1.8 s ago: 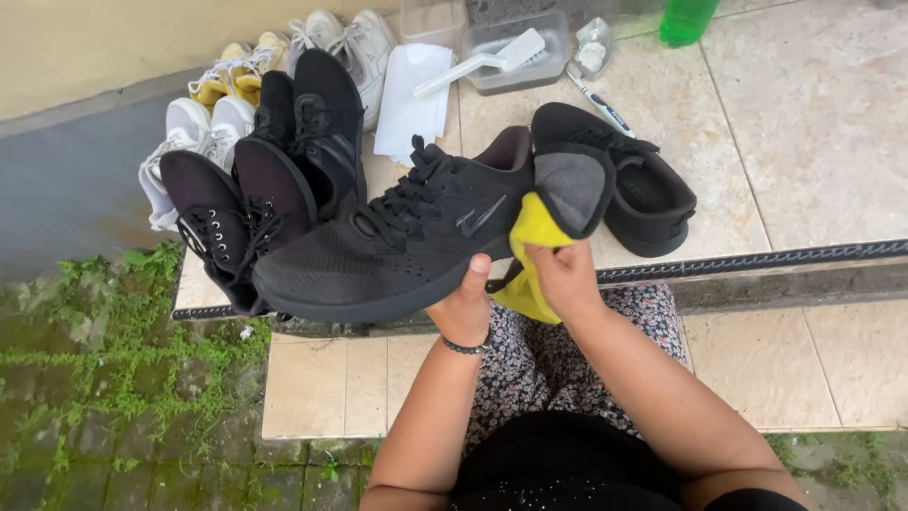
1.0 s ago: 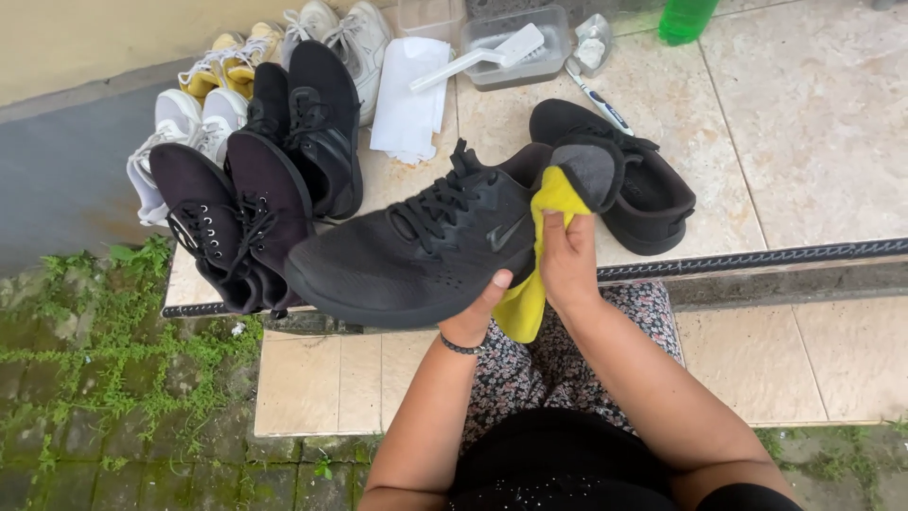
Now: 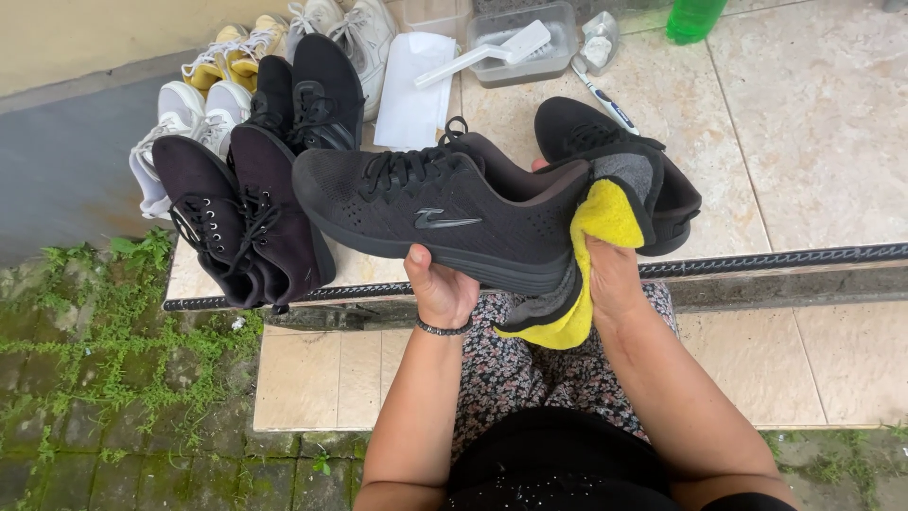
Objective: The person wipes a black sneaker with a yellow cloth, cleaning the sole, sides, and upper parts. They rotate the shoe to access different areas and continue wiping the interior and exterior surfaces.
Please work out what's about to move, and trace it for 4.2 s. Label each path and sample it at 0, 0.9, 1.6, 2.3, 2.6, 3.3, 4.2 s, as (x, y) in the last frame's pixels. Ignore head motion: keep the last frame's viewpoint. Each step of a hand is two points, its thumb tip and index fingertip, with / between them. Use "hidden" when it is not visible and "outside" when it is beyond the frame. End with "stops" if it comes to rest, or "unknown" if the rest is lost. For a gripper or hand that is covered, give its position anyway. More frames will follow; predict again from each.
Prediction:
black sneaker with gray logo: (440, 210) (485, 227) (522, 277) (525, 276) (516, 262) (523, 258) (526, 280)
yellow and gray cloth: (596, 241) (578, 238) (581, 182) (615, 156) (508, 257) (507, 212) (646, 126)
left hand: (414, 248)/(425, 204) (437, 246)/(476, 223) (456, 265)/(489, 245) (472, 258)/(521, 250) (467, 251)/(497, 247) (505, 267)/(496, 214) (459, 300)/(503, 254)
right hand: (594, 215)/(588, 197) (575, 224)/(595, 191) (546, 226)/(561, 174) (622, 120)/(640, 89) (518, 277)/(506, 271) (505, 212)/(505, 203) (648, 149)/(663, 113)

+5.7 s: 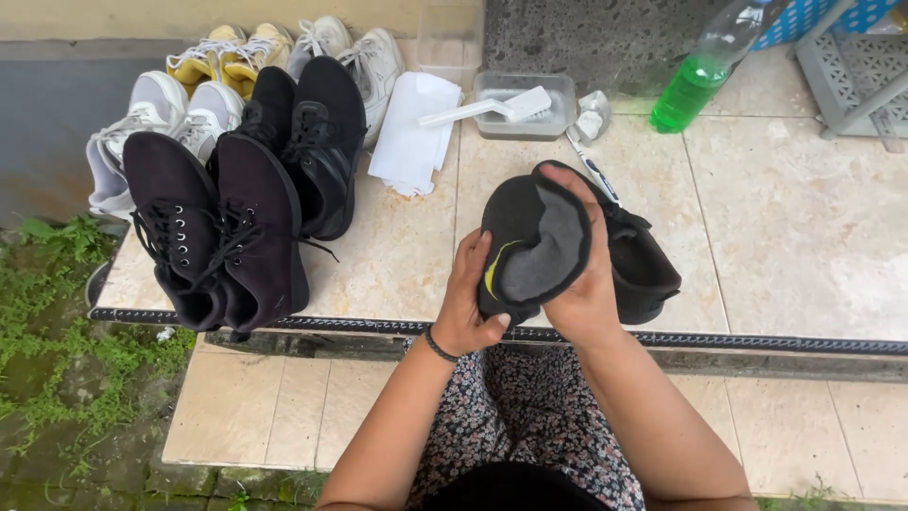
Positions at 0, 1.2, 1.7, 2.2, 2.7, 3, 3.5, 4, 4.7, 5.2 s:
black sneaker with gray logo: (511, 234) (506, 258) (500, 280) (500, 259) (501, 255) (496, 283) (491, 251) (498, 228) (518, 259) (497, 251)
yellow and gray cloth: (543, 244) (542, 174) (516, 200) (548, 172) (547, 189) (516, 211) (604, 190) (545, 216) (544, 178) (557, 207)
left hand: (510, 322)/(485, 227) (510, 326)/(477, 230) (502, 276)/(475, 190) (493, 275)/(479, 190) (498, 274)/(483, 189) (502, 277)/(483, 190) (475, 257)/(461, 179) (495, 254)/(479, 186) (503, 275)/(495, 194) (451, 255)/(463, 187)
right hand: (517, 258)/(554, 188) (559, 188)/(556, 159) (496, 248)/(533, 175) (545, 205)/(550, 174) (546, 209)/(552, 177) (505, 244)/(521, 174) (604, 238)/(601, 192) (526, 232)/(532, 178) (563, 184)/(536, 177) (584, 192)/(548, 191)

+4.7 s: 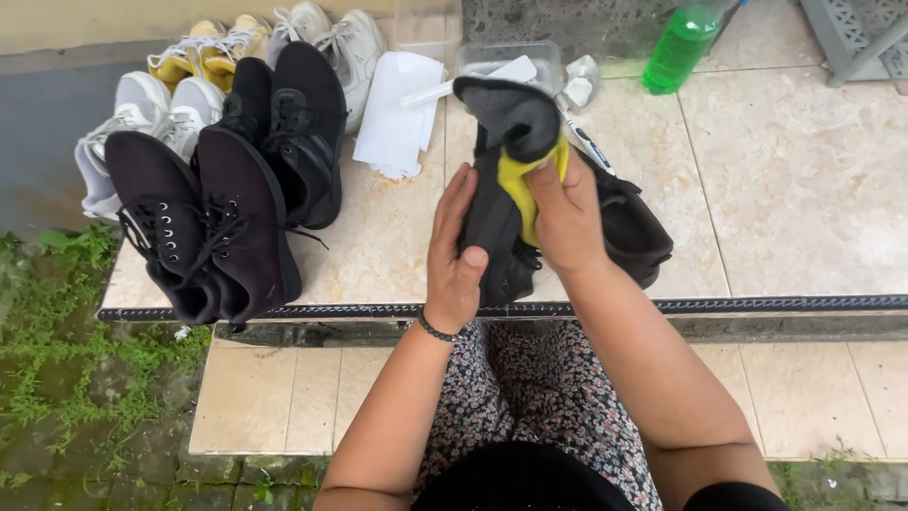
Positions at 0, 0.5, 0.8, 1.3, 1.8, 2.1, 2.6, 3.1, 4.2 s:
black sneaker with gray logo: (497, 234) (476, 228) (465, 230) (461, 242) (436, 245) (462, 230) (457, 252) (456, 229) (431, 208)
yellow and gray cloth: (521, 149) (543, 180) (494, 187) (537, 206) (505, 254) (523, 243) (564, 190) (501, 248) (561, 259)
left hand: (480, 251)/(471, 170) (427, 235)/(439, 165) (416, 235)/(430, 171) (391, 256)/(425, 176) (383, 265)/(401, 201) (436, 262)/(450, 224) (397, 227)/(479, 217) (392, 222)/(464, 209) (367, 207)/(419, 203)
right hand: (540, 154)/(513, 149) (568, 162)/(532, 163) (497, 199)/(478, 189) (529, 217)/(522, 230) (498, 247)/(492, 261) (516, 228)/(512, 257) (583, 197)/(567, 197) (501, 279)/(466, 250) (570, 246)/(556, 237)

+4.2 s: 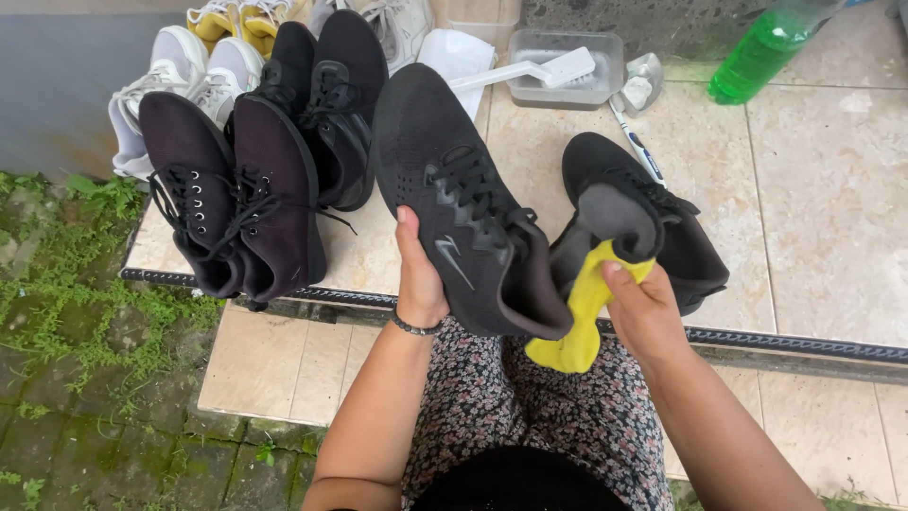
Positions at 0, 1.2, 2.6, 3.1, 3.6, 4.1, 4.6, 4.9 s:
black sneaker with gray logo: (461, 206) (454, 206) (460, 199) (456, 199) (449, 207) (487, 221) (498, 218) (501, 218)
yellow and gray cloth: (596, 277) (664, 260) (628, 318) (552, 312) (547, 309) (551, 315) (569, 305) (567, 302)
left hand: (394, 200)/(448, 198) (392, 224)/(436, 195) (408, 217)/(458, 200) (442, 253)/(470, 210) (460, 262)/(476, 205) (482, 276)/(485, 208) (486, 272)/(482, 197) (496, 280)/(468, 182)
right hand: (608, 264)/(594, 252) (707, 254)/(692, 222) (679, 289)/(645, 275) (583, 255)/(558, 257) (585, 282)/(565, 262) (554, 285)/(559, 264) (568, 270)/(575, 258) (564, 270)/(568, 260)

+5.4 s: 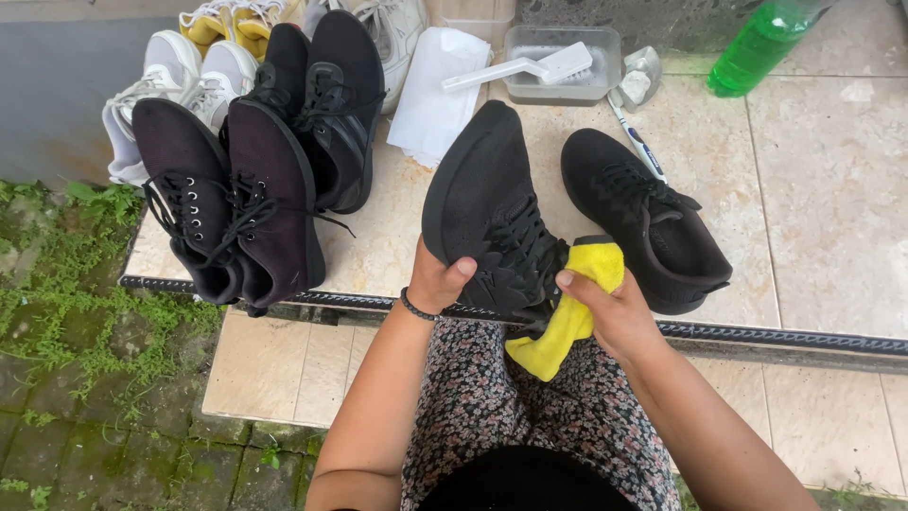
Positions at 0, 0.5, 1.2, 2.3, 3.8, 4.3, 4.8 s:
black sneaker with gray logo: (492, 216) (510, 190) (502, 211) (509, 224) stops
yellow and gray cloth: (572, 307) (567, 300) (542, 282) (604, 259) (568, 281) stops
left hand: (477, 258)/(466, 194) (497, 231)/(456, 175) (486, 229)/(508, 207) (496, 219)/(509, 210) (500, 223)/(503, 199) (497, 214)/(500, 192) (497, 202)/(494, 200)
right hand: (560, 278)/(569, 277) (552, 246)/(563, 242) (551, 218)/(557, 212) (577, 212)/(601, 184) (530, 230)/(541, 201) stops

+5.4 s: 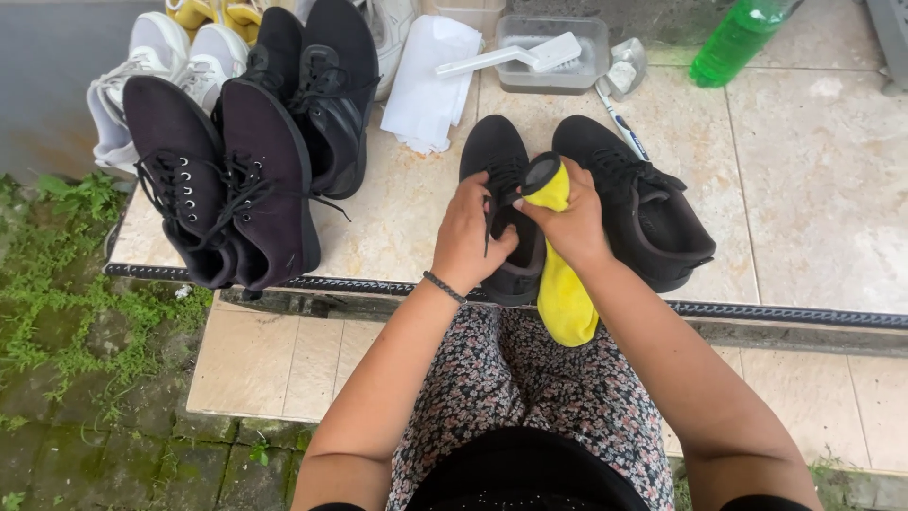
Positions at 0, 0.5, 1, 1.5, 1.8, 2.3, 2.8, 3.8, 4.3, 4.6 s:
yellow and gray cloth: (560, 255) (561, 242) (579, 207) (552, 245) (533, 230) (530, 227) (540, 243) stops
left hand: (508, 228)/(489, 201) (508, 194)/(489, 171) (481, 197)/(494, 181) (477, 191)/(482, 181) (489, 192)/(479, 184) (485, 197)/(482, 185) (496, 203)/(485, 189) (484, 183)/(480, 182) stops
right hand: (515, 198)/(542, 159) (507, 183)/(522, 169) (599, 146)/(600, 121) (520, 209)/(532, 183) (495, 213)/(499, 176) (499, 191)/(495, 167) (503, 192)/(498, 174) (497, 186)/(500, 170) (490, 191)/(502, 177) (491, 184)/(508, 168)

